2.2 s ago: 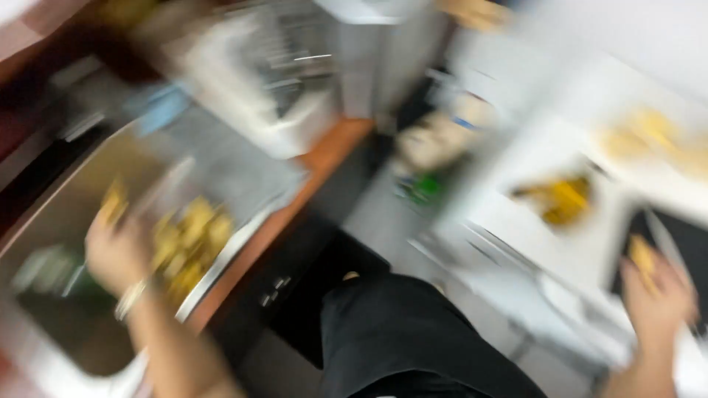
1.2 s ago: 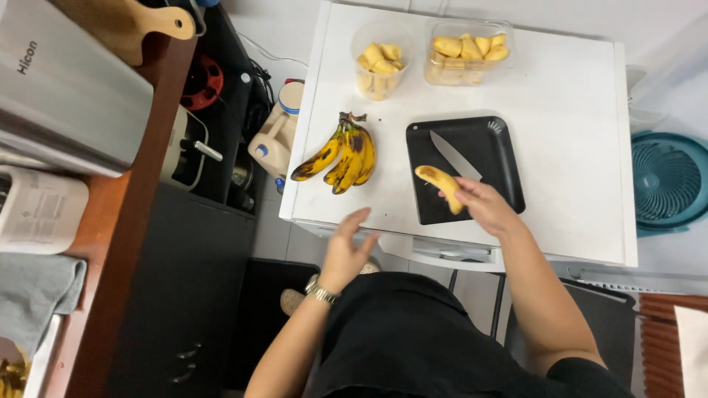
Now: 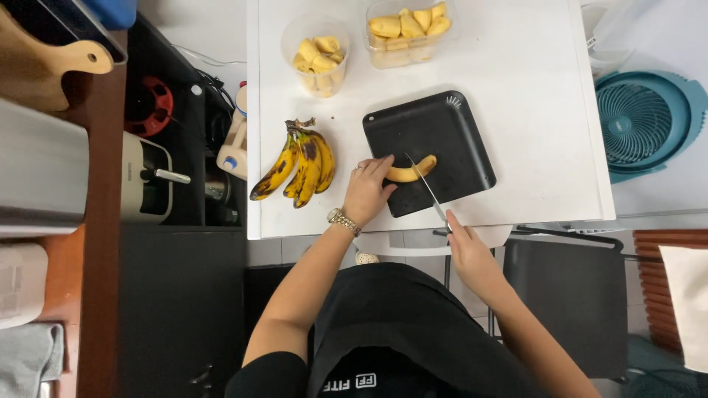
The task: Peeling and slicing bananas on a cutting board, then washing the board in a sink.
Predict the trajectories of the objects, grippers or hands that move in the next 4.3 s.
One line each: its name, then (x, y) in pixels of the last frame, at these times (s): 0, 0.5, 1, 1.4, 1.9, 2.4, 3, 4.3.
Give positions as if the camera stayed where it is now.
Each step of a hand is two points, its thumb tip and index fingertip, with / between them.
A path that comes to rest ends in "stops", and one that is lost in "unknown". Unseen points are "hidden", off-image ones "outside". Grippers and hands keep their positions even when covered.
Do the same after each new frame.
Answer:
kitchen knife with black handle: (430, 193) (433, 195) (469, 178) (495, 166) (502, 155) (443, 173) (425, 163) hidden
peeled banana with a brown bruise: (409, 172) (415, 171) (424, 162) (345, 52) (334, 54) (320, 50) stops
ripe banana: hidden hidden hidden hidden hidden hidden (314, 166) (402, 124)
bunch of spotted bananas: (299, 165) (299, 165) (299, 165) (299, 165) (299, 165) (299, 165) (299, 163) (295, 182)
left hand: (394, 188)/(392, 159) (405, 191)/(401, 167) (429, 173)/(415, 163) (361, 60)/(342, 62) (351, 32)/(332, 31) (301, 113)/(284, 98) (312, 181)/(294, 166) (383, 175)/(354, 140)
right hand: (452, 236)/(447, 212) (455, 229)/(449, 207) (486, 223)/(484, 198) (508, 215)/(509, 190) (514, 205)/(515, 181) (462, 201)/(463, 176) (334, 183)/(315, 154) (403, 92)/(388, 90)

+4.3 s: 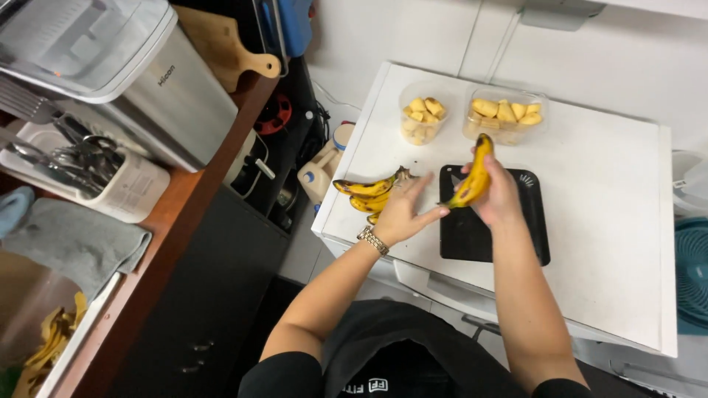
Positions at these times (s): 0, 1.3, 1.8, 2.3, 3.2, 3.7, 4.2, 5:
ripe banana: (475, 179) (36, 297) (1, 267) outside (12, 313) outside outside (23, 249)
left hand: (446, 212)/(430, 179) (14, 313)/(16, 304) outside outside outside outside outside outside
right hand: (485, 154)/(472, 151) (44, 311)/(0, 292) outside outside outside outside outside outside/(10, 245)

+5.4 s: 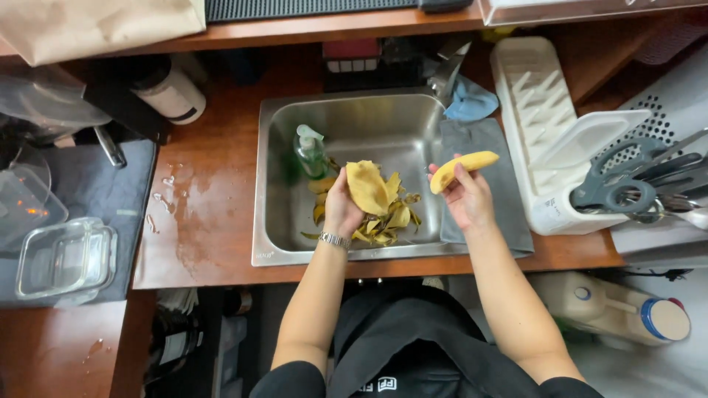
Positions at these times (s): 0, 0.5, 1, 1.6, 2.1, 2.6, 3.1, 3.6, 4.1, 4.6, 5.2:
ripe banana: (462, 167) (476, 228) outside outside outside outside outside outside outside outside outside
banana peel: (367, 188) (410, 194) hidden hidden hidden hidden hidden hidden hidden hidden hidden
left hand: (347, 167)/(362, 164) (487, 246)/(484, 219) outside outside outside outside outside outside outside outside outside
right hand: (458, 164)/(457, 155) (464, 232)/(475, 217) outside outside outside outside outside outside outside outside outside

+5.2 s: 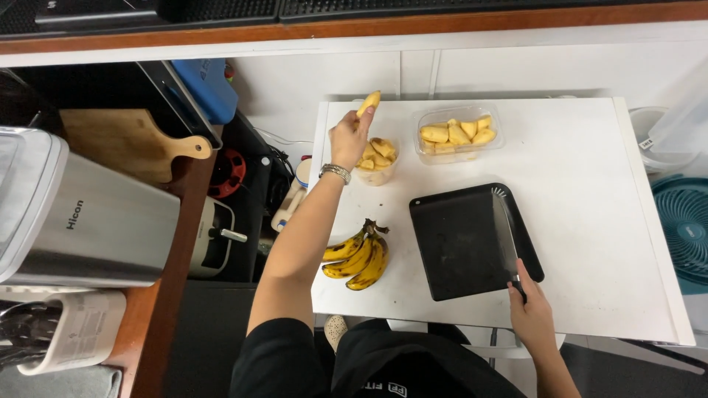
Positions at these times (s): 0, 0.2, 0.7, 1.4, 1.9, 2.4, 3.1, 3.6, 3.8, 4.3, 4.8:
kitchen knife with black handle: (508, 243) (507, 245) (486, 249) (473, 242) stops
ripe banana: (367, 107) (374, 148) (374, 148) (374, 148) (374, 148) hidden hidden hidden hidden hidden hidden
ripe banana: hidden hidden (342, 255) (350, 274) (256, 321) (152, 372) outside outside outside outside outside
bunch of spotted bananas: (360, 256) (360, 256) (360, 256) (369, 269) (390, 259) (363, 270) stops
left hand: (371, 110)/(362, 133) (374, 123)/(361, 134) (382, 174)/(369, 148) (367, 258)/(360, 247) (290, 287)/(294, 287) (149, 325)/(176, 299) outside outside outside outside outside
right hand: (514, 290)/(520, 261) (513, 290)/(519, 261) (504, 288)/(503, 258) (362, 260)/(377, 233) (377, 256)/(382, 234) (210, 356)/(210, 332) outside outside outside outside outside

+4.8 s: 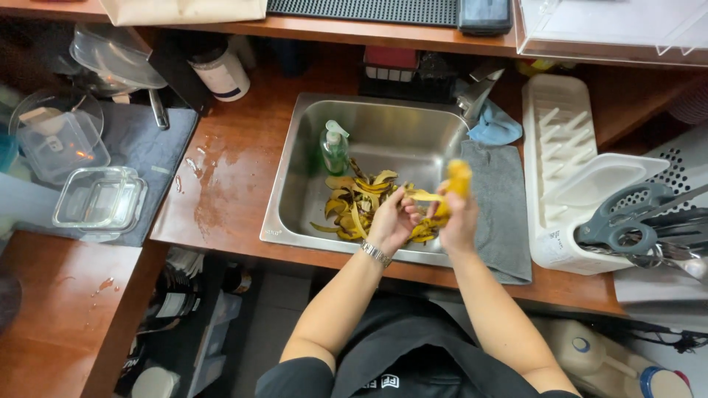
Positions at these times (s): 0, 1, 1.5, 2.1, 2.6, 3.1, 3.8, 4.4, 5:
ripe banana: (454, 188) (430, 188) (429, 190) (448, 182) (430, 197) (435, 231) outside outside outside
banana peel: hidden hidden hidden (435, 171) (422, 181) (420, 223) (418, 218) hidden hidden
left hand: (401, 185)/(403, 198) (424, 197)/(423, 195) (408, 187)/(412, 192) (408, 197)/(407, 193) (401, 192)/(409, 190) (408, 220)/(410, 223) (407, 202)/(396, 183) outside outside
right hand: (449, 190)/(445, 186) (438, 176)/(432, 172) (428, 182)/(428, 170) (436, 175)/(450, 168) (451, 184)/(437, 181) (452, 210)/(427, 213) outside outside outside

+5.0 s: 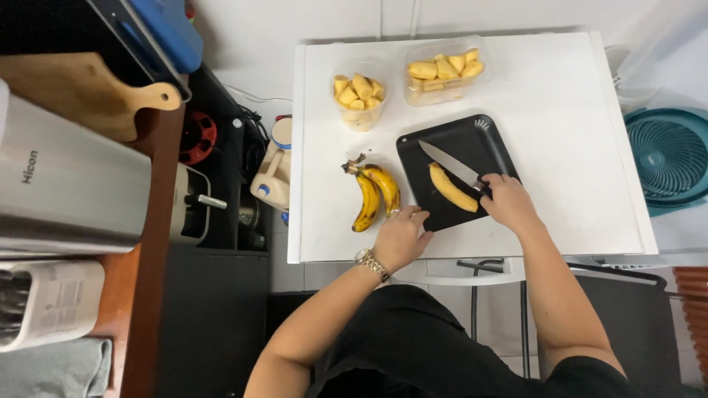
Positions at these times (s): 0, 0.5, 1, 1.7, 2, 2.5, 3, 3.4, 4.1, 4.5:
kitchen knife with black handle: (459, 169) (477, 183) (479, 179) (447, 182) (389, 172) (423, 131) (476, 176) (472, 160) (438, 200) (440, 188)
ripe banana: (450, 190) (451, 192) (452, 193) (450, 192) (450, 192) (450, 192) (450, 192) (458, 181) (463, 179) (463, 179)
left hand: (430, 233)/(427, 214) (450, 215)/(451, 190) (447, 218)/(451, 191) (397, 184)/(394, 171) (234, 228)/(234, 222) outside (358, 250)/(357, 237) (394, 256)/(394, 244) (366, 228)/(360, 217) (371, 227)/(355, 205)
right hand: (484, 196)/(485, 179) (502, 193)/(499, 185) (503, 186)/(501, 177) (467, 192)/(467, 179) (418, 182)/(414, 166) (437, 163)/(447, 152) (466, 223)/(488, 205) (470, 193)/(480, 185) (459, 224)/(462, 210) (394, 201)/(398, 183)

